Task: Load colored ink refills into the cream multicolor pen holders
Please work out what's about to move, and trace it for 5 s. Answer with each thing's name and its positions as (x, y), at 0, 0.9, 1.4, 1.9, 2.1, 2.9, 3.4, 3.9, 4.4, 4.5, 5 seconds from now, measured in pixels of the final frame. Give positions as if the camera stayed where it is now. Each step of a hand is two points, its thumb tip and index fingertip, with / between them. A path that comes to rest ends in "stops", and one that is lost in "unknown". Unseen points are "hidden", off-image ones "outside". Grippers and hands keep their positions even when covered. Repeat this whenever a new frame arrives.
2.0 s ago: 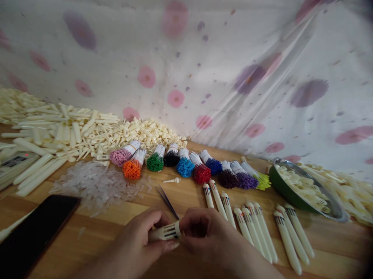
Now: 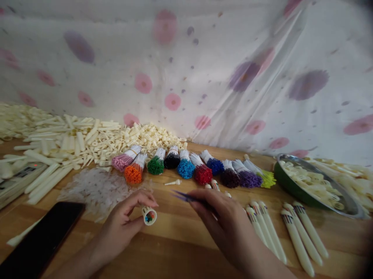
cream multicolor pen barrel: (149, 215) (153, 220) (158, 229) (160, 226) (159, 222) (152, 225) (154, 226) (155, 221) (161, 228) (161, 228) (160, 223)
blue metal tweezers: (189, 198) (170, 227) (174, 232) (178, 225) (174, 222) (178, 232) (174, 236) (174, 228) (171, 228) (170, 228) (172, 224)
left hand: (151, 213)/(155, 210) (153, 218)/(159, 213) (154, 228)/(167, 221) (155, 227)/(171, 212) (153, 225)/(170, 209) (154, 222)/(157, 218) (156, 221)/(159, 219) (155, 220)/(163, 214) (160, 234)/(173, 215) (161, 234)/(174, 217) (159, 228)/(170, 212)
right hand: (191, 203)/(185, 200) (180, 229)/(174, 236) (185, 234)/(186, 249) (188, 233)/(185, 240) (190, 230)/(180, 228) (191, 230)/(186, 238) (185, 236)/(179, 244) (186, 232)/(180, 240) (196, 236)/(184, 234) (197, 236)/(185, 234) (198, 230)/(188, 225)

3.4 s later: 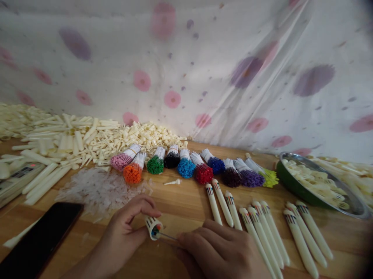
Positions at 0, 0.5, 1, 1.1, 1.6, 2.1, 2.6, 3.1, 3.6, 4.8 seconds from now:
cream multicolor pen barrel: (153, 227) (154, 222) (160, 230) (160, 230) (159, 225) (150, 208) (154, 213) (155, 214) (155, 215) (150, 212)
blue metal tweezers: (173, 240) (170, 233) (154, 234) (150, 235) hidden (177, 201) (179, 213) stops
left hand: (155, 222)/(158, 221) (154, 221)/(162, 215) (160, 235)/(173, 216) (160, 236)/(173, 218) (158, 229)/(169, 213) (155, 212)/(155, 203) (162, 216)/(161, 210) (160, 217)/(161, 213) (161, 218)/(162, 214) (144, 213)/(152, 210)
right hand: (185, 239)/(178, 247) (186, 236)/(180, 243) (196, 240)/(184, 237) (197, 241)/(184, 237) (198, 234)/(188, 228) (184, 204)/(187, 207) (210, 166)/(210, 167) (208, 167)/(206, 170) (206, 165)/(206, 168) (217, 203)/(217, 216)

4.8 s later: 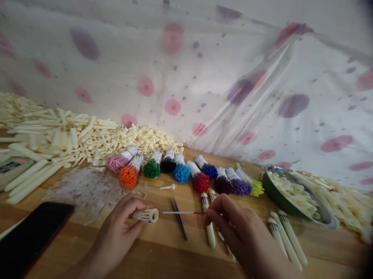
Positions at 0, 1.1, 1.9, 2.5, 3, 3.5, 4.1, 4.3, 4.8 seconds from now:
cream multicolor pen barrel: (146, 215) (153, 225) (153, 225) (153, 226) (152, 231) (152, 229) (156, 241) stops
blue metal tweezers: (179, 219) (179, 219) (179, 219) (176, 211) (183, 201) (179, 227) (180, 236) stops
red ink refill: (184, 212) (171, 226) (172, 226) hidden hidden hidden hidden hidden hidden
left hand: (139, 216)/(148, 214) (149, 225)/(159, 220) (148, 225)/(159, 221) (147, 227)/(156, 224) (151, 232)/(162, 225) (153, 232)/(162, 219) (154, 248)/(165, 228) (156, 250)/(168, 230) (154, 252)/(166, 233)
right hand: (212, 208)/(212, 220) (185, 221)/(184, 234) (188, 222)/(188, 234) (179, 212)/(177, 221) (188, 204)/(186, 205) (195, 238)/(183, 237) (189, 247)/(187, 246) (188, 248)/(187, 247) (191, 249)/(191, 255)

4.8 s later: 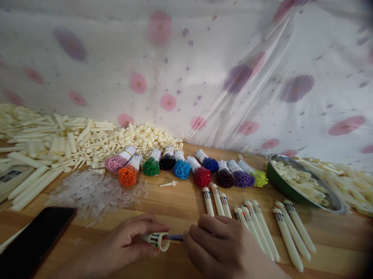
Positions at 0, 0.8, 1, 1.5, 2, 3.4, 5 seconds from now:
cream multicolor pen barrel: (157, 240) (157, 232) (155, 228) (143, 214) (143, 214) (149, 225) (141, 218)
blue metal tweezers: (177, 237) (174, 233) (174, 229) (181, 203) (183, 210) stops
left hand: (156, 250)/(167, 231) (150, 232)/(164, 222) (148, 228)/(161, 220) (139, 215)/(143, 215) (148, 214)/(141, 217) (156, 231)/(146, 227) (154, 226)/(148, 225)
right hand: (188, 246)/(191, 251) (190, 238)/(181, 241) (189, 234)/(182, 235) (185, 203)/(188, 206) (180, 203)/(178, 207) (161, 233)/(157, 226) unknown

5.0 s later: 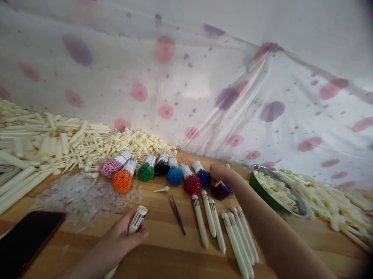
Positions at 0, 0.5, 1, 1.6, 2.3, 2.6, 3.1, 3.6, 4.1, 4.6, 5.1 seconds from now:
cream multicolor pen barrel: (136, 222) (143, 223) (150, 227) (155, 231) (156, 233) (153, 232) (153, 232) (148, 233) (149, 232) (149, 233) (156, 239)
blue metal tweezers: (177, 215) (177, 215) (177, 215) (177, 215) (177, 215) (176, 209) (190, 197) (176, 236) (173, 236) (176, 233) (175, 232)
dark purple ink refill: hidden (191, 182) (177, 222) (173, 229) hidden hidden hidden hidden hidden hidden hidden
left hand: (149, 230)/(143, 229) (148, 225)/(147, 232) (149, 232)/(157, 223) (151, 236)/(163, 224) (150, 239)/(163, 226) (146, 239)/(161, 224) (144, 237)/(159, 223) (143, 232)/(154, 224) (142, 234)/(154, 225) (144, 237)/(156, 223) (148, 242)/(166, 226)

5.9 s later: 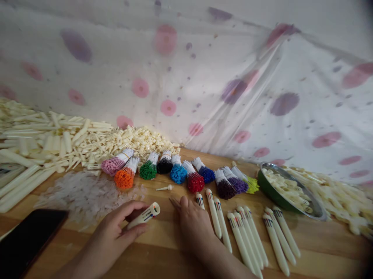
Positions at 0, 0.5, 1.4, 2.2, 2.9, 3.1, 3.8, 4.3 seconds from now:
cream multicolor pen barrel: (145, 215) (145, 216) (145, 217) (148, 224) (154, 234) stops
blue metal tweezers: (175, 205) (182, 212) stops
dark brown ink refill: hidden hidden hidden (181, 225) (179, 232) (179, 232) (186, 232) (183, 232)
left hand: (146, 223)/(150, 210) (145, 221)/(149, 209) (146, 222)/(151, 211) (147, 226)/(154, 216) (151, 239)/(160, 224) (152, 242)/(162, 226) stops
right hand: (189, 209)/(182, 209) (224, 178)/(227, 186) (235, 187)/(235, 200) (197, 216)/(210, 238) (188, 221)/(202, 243) (187, 222)/(201, 243) (197, 222)/(213, 243) (194, 224)/(209, 243)

